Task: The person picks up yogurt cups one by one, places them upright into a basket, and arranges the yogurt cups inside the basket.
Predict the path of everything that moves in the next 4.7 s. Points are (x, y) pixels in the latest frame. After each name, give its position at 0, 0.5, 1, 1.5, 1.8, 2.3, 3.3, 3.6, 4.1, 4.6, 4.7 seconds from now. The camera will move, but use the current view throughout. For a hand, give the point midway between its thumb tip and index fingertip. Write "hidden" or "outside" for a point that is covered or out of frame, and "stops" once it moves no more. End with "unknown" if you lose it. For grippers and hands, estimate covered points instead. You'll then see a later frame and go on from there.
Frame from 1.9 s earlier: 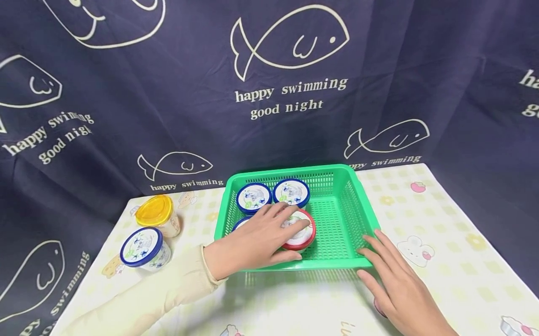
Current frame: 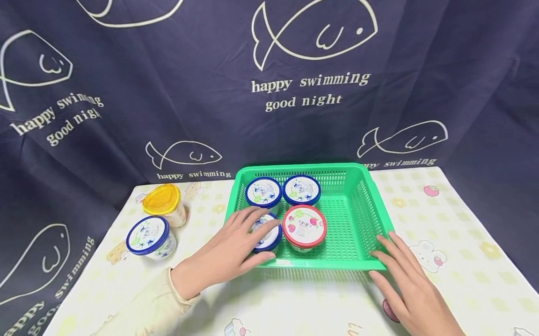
left hand: (283, 239) (271, 238) (263, 240) (251, 238) (245, 237) (228, 230) (191, 236) (183, 239) (175, 237) (169, 233) (168, 232)

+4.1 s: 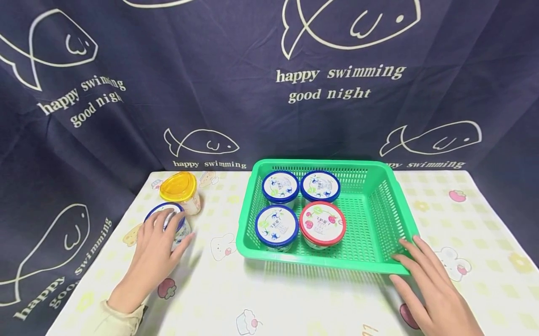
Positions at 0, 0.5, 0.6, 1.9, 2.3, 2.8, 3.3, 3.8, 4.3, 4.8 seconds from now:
blue-lidded yogurt cup: (166, 221) (167, 221) (167, 221) (168, 225) (169, 226) (173, 223) (183, 218) (186, 213) (201, 206) (226, 197)
left hand: (191, 226) (186, 222) (185, 220) (179, 221) (180, 223) (185, 221) (197, 217) (199, 214) (217, 206) (239, 199)

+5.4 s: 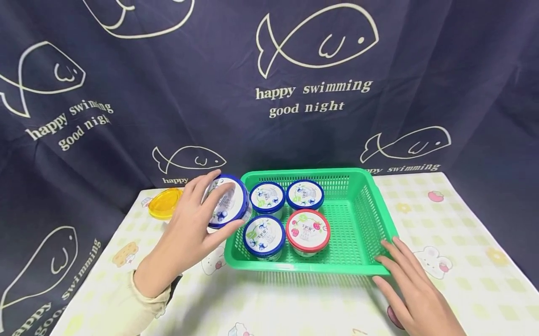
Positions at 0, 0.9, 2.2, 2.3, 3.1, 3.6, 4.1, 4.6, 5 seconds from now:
blue-lidded yogurt cup: (225, 203) (259, 196) (297, 185) (300, 185) (334, 189) (354, 193) (363, 191) (360, 189) (357, 187)
left hand: (242, 204) (277, 201) (317, 191) (321, 191) (353, 196) (374, 201) (383, 196) (379, 193) (376, 188)

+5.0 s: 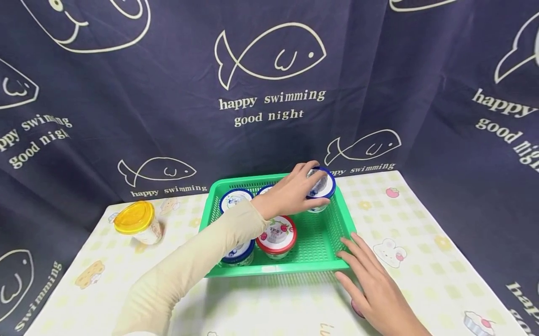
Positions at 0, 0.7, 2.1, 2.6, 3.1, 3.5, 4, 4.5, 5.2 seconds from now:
blue-lidded yogurt cup: (318, 188) (316, 188) (309, 200) stops
left hand: (333, 188) (332, 188) (317, 195) (287, 203) (269, 204) (257, 202) (240, 200) (233, 201) (220, 203)

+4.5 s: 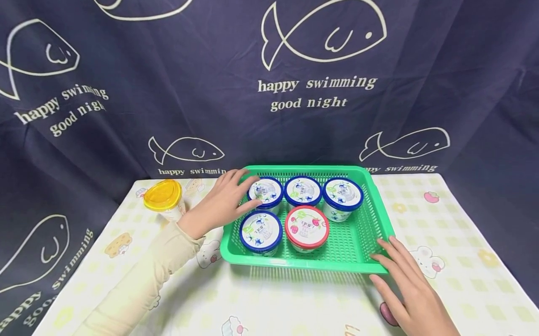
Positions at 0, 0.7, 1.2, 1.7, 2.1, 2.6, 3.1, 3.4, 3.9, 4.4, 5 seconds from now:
left hand: (265, 191) (250, 192) (238, 190) (224, 187) (214, 188) (203, 189) (192, 191) (189, 189) (189, 192) (187, 189) (191, 188)

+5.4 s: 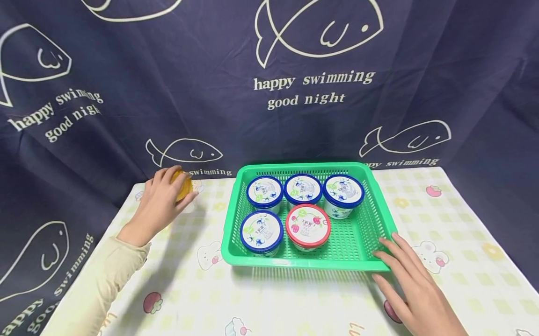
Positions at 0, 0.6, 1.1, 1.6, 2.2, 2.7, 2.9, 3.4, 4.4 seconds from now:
yellow-lidded yogurt cup: (177, 188) (199, 175) (222, 174) (248, 172) (289, 177) (319, 180) (333, 186) (349, 195) (369, 220)
left hand: (197, 185) (221, 177) (246, 180) (272, 178) (314, 184) (345, 191) (358, 198) (377, 207) (393, 234)

